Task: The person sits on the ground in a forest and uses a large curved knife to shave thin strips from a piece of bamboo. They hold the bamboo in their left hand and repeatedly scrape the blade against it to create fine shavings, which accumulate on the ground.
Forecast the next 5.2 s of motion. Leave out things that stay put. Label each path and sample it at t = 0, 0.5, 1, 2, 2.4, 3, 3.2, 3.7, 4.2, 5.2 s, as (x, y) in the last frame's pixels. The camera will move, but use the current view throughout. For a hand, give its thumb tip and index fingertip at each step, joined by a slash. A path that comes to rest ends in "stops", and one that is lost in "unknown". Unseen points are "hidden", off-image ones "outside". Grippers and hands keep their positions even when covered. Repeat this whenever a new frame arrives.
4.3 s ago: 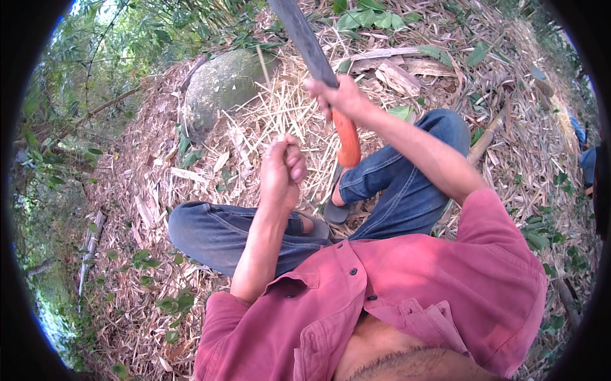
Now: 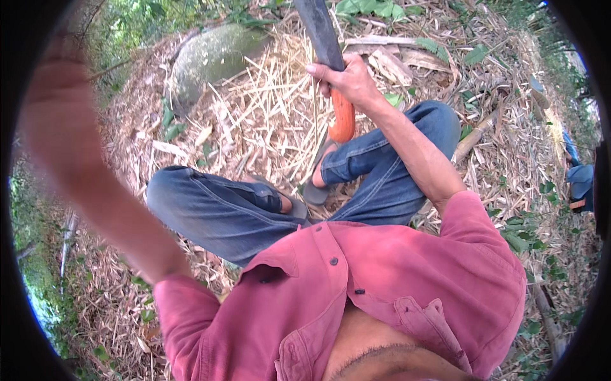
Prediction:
large curved knife with orange handle: (327, 48) (303, 26) (286, 71) (312, 41) (333, 11) (277, 91) (279, 90) (280, 78) (300, 33) (270, 88)
thin bamboo stick: (313, 86) (285, 39) (272, 39) (256, 78) (242, 82) (251, 58) (257, 61) (262, 54) (271, 82) (254, 57)
right hand: (308, 70)/(313, 76) (287, 58)/(293, 64) (317, 75)/(320, 67) (335, 43)/(337, 42) (343, 32)/(348, 37) (309, 88)/(310, 80) (310, 88)/(311, 80) (308, 75)/(314, 68) (325, 40)/(334, 42) (303, 86)/(302, 77)

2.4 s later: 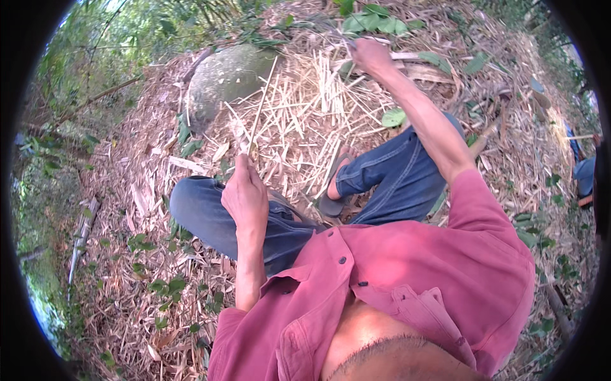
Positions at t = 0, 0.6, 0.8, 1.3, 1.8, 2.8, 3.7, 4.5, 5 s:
large curved knife with orange handle: (339, 36) (293, 113) (295, 112) (296, 101) (311, 59) (287, 110) (322, 57) (305, 88) (295, 107)
thin bamboo stick: (263, 105) (270, 83) (275, 86) (280, 79) (289, 105) (273, 82) (283, 104) (282, 84) (282, 87)
left hand: (251, 163)/(249, 162) (271, 120)/(278, 124) (275, 121)/(282, 126) (278, 118)/(289, 122) (283, 151)/(292, 155) (271, 116)/(277, 124) (279, 144)/(292, 145) (277, 132)/(287, 132) (282, 131)/(291, 134)
right hand: (349, 56)/(354, 60) (321, 110)/(322, 102) (323, 109)/(323, 102) (321, 98)/(325, 91) (334, 65)/(342, 66) (316, 108)/(315, 99) (339, 65)/(346, 66) (330, 92)/(335, 86) (325, 107)/(326, 97)

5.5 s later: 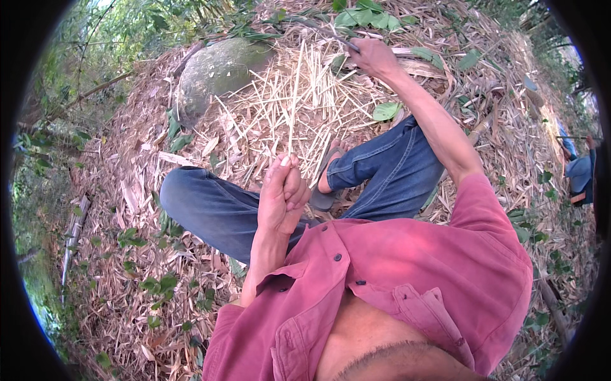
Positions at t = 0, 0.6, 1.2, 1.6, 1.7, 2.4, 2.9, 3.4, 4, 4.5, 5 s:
large curved knife with orange handle: (341, 39) (289, 107) (291, 99) (344, 47) (339, 44) (286, 112) (305, 87) (318, 73) (314, 75) (316, 76) (319, 79)
thin bamboo stick: (295, 100) (272, 76) (268, 83) (277, 113) (267, 113) (265, 92) (273, 105) (289, 110) (284, 108) stops
left hand: (283, 159)/(294, 158) (271, 120)/(283, 125) (264, 124)/(276, 126) (269, 163)/(282, 166) (266, 161)/(277, 163) (262, 138)/(267, 140) (271, 148)/(278, 152) (285, 158)/(289, 159) (283, 150)/(291, 153) (283, 150)/(293, 152) (285, 150)/(296, 151)
right hand: (343, 49)/(351, 51) (322, 105)/(322, 96) (322, 94)/(320, 86) (347, 58)/(353, 63) (348, 58)/(356, 64) (314, 108)/(315, 101) (327, 93)/(336, 93) (330, 85)/(340, 85) (338, 78)/(345, 77) stops

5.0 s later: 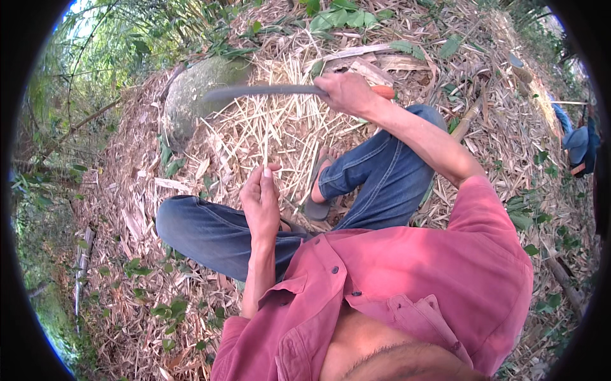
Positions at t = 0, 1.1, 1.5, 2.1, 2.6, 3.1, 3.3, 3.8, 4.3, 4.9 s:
large curved knife with orange handle: (298, 90) (305, 55) (269, 122) (267, 127) (268, 128) (276, 106) (282, 95) (316, 60) (273, 142) (299, 78)
thin bamboo stick: (266, 124) (238, 120) (243, 93) (244, 101) (251, 96) (247, 113) (248, 120) (249, 137) (250, 112) (258, 133)
left hand: (269, 170)/(280, 168) (249, 149)/(258, 138) (254, 137)/(263, 139) (254, 140)/(264, 144) (262, 142)/(271, 147) (257, 155)/(266, 161) (256, 163)/(265, 169) (258, 184)/(269, 187) (258, 157)/(271, 163) (264, 181)/(276, 188)
right hand: (320, 85)/(327, 83) (315, 74)/(326, 82) (295, 120)/(297, 110) (292, 122)/(294, 111) (294, 122)/(297, 112) (299, 103)/(306, 97) (303, 93)/(310, 87) (321, 69)/(328, 72) (300, 138)/(300, 129) (311, 91)/(319, 90)

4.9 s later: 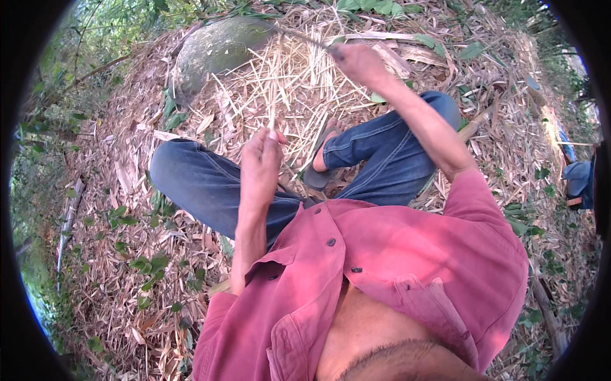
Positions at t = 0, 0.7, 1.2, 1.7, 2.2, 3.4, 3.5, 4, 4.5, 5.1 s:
large curved knife with orange handle: (320, 45) (344, 19) (366, 46) (262, 66) (271, 35) (306, 35) (314, 31) (275, 86) (306, 62) (357, 16)
thin bamboo stick: (274, 84) (246, 65) (261, 53) (256, 24) (252, 28) (261, 69) (261, 63) (279, 47) (299, 42) (291, 56)
left hand: (272, 133)/(283, 142) (253, 122)/(265, 119) (259, 105)/(272, 107) (246, 84)/(253, 89) (246, 89)/(254, 99) (248, 114)/(258, 120) (247, 116)/(257, 120) (256, 110)/(254, 93) (272, 118)/(274, 106) (269, 125)/(280, 118)
right hand: (330, 58)/(338, 59) (338, 32)/(350, 45) (356, 72)/(350, 69) (302, 73)/(313, 62) (311, 45)/(319, 38) (330, 57)/(333, 59) (334, 55)/(336, 56) (312, 100)/(320, 89) (350, 77)/(359, 71) (366, 45)/(367, 48)

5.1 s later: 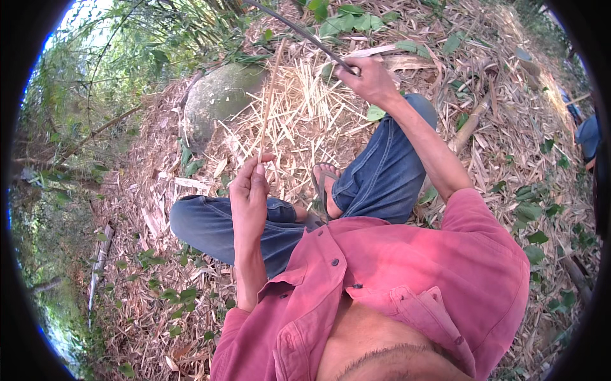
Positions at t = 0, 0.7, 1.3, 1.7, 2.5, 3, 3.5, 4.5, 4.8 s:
large curved knife with orange handle: (323, 48) (301, 43) (280, 60) (279, 100) (308, 88) (294, 93) (284, 82) (284, 104) (312, 67)
thin bamboo stick: (268, 103) (282, 115) (283, 96) (276, 85) (243, 100) (252, 122) (285, 114) (268, 94) (262, 103)
left hand: (261, 166)/(271, 158) (274, 167)/(286, 162) (282, 128)/(294, 132) (274, 128)/(280, 119) (255, 109)/(256, 104) (259, 124)/(263, 126) (264, 139)/(263, 142) (267, 123)/(274, 131) (258, 135)/(266, 141)
right hand: (337, 73)/(341, 74) (289, 61)/(288, 62) (292, 78)/(297, 71) (313, 104)/(316, 96) (302, 111)/(303, 107) (296, 117)/(306, 111) (303, 96)/(312, 84) (312, 109)/(315, 105) (327, 81)/(332, 83)

